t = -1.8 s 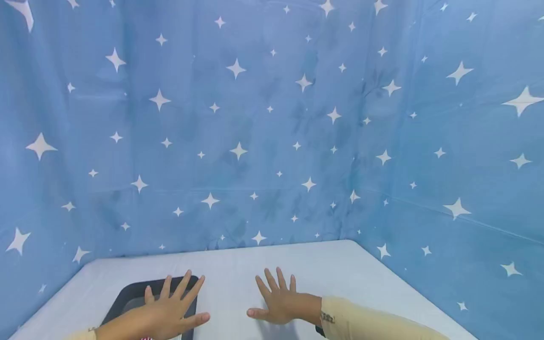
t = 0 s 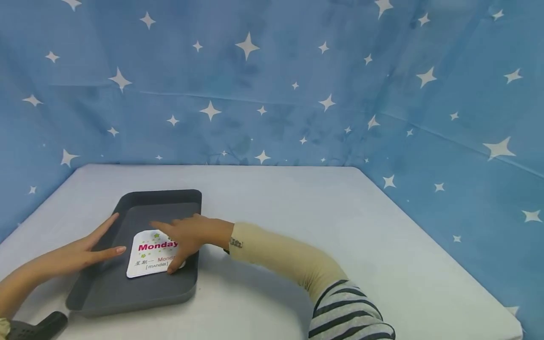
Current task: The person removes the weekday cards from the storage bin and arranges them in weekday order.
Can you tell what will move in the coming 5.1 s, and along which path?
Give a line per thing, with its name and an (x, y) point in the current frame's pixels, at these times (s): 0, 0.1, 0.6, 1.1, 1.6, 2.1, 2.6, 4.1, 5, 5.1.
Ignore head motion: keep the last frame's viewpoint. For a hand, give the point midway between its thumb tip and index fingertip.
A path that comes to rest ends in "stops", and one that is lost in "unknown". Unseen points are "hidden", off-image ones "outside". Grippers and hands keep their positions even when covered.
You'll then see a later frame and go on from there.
white Monday card: (156, 253) (155, 253) (152, 239) (169, 206) (215, 191) (222, 205) (222, 208) (223, 217) stops
right hand: (161, 249) (160, 250) (164, 243) (185, 216) (233, 205) (239, 217) (237, 219) (234, 222) stops

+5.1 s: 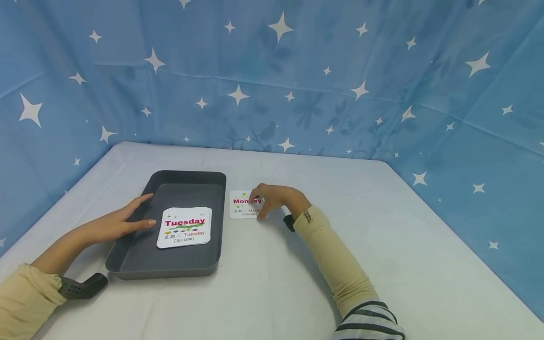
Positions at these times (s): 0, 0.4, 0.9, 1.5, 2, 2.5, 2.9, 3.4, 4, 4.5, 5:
white Tuesday card: (184, 227) (184, 227) (184, 227) (184, 227) (184, 227) (184, 224) (185, 208) (205, 189) (239, 191) (256, 190) (276, 192)
right hand: (257, 212) (255, 211) (227, 197) (186, 223) (188, 225) (189, 224) (195, 212) (217, 198) (251, 202) (269, 201) (288, 204)

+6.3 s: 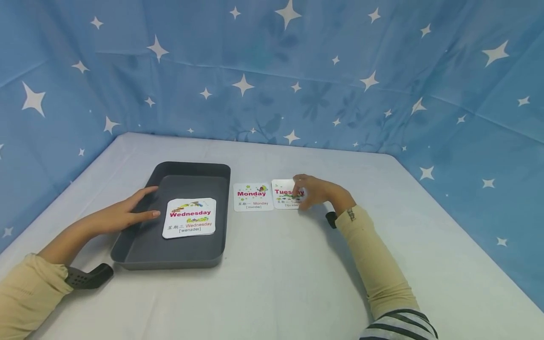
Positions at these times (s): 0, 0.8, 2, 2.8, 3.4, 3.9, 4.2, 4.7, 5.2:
right hand: (302, 205) (302, 205) (302, 205) (302, 206) (301, 204) (298, 203) (300, 203) (271, 185) (201, 211)

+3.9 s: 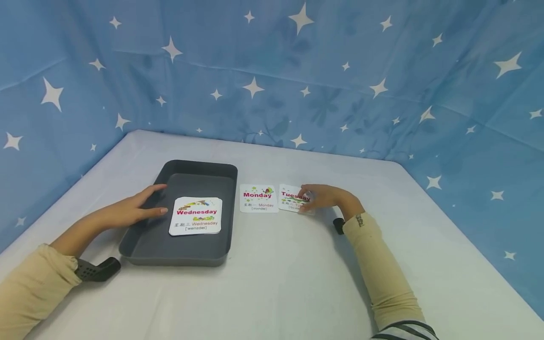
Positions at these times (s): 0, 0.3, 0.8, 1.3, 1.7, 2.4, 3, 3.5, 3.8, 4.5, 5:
white Wednesday card: (196, 215) (196, 215) (196, 215) (196, 215) (196, 216) (197, 212) (204, 186) (230, 176) (243, 178) (308, 186) (335, 195)
right hand: (304, 206) (306, 207) (278, 187) (208, 210) (206, 218) (210, 218) (230, 201) (254, 193) (266, 195) (327, 202) (353, 210)

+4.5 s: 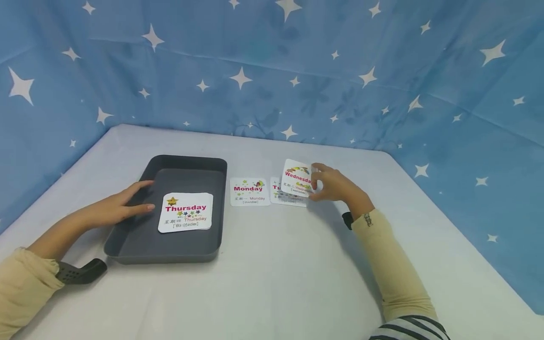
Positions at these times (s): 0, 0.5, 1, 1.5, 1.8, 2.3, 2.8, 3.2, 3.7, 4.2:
white Wednesday card: (298, 178) (325, 188) (326, 191) (328, 192) (327, 193) stops
right hand: (318, 194) (343, 202) (344, 205) (343, 206) (342, 206) (341, 207) (337, 205) (332, 201) (288, 202) (213, 189)

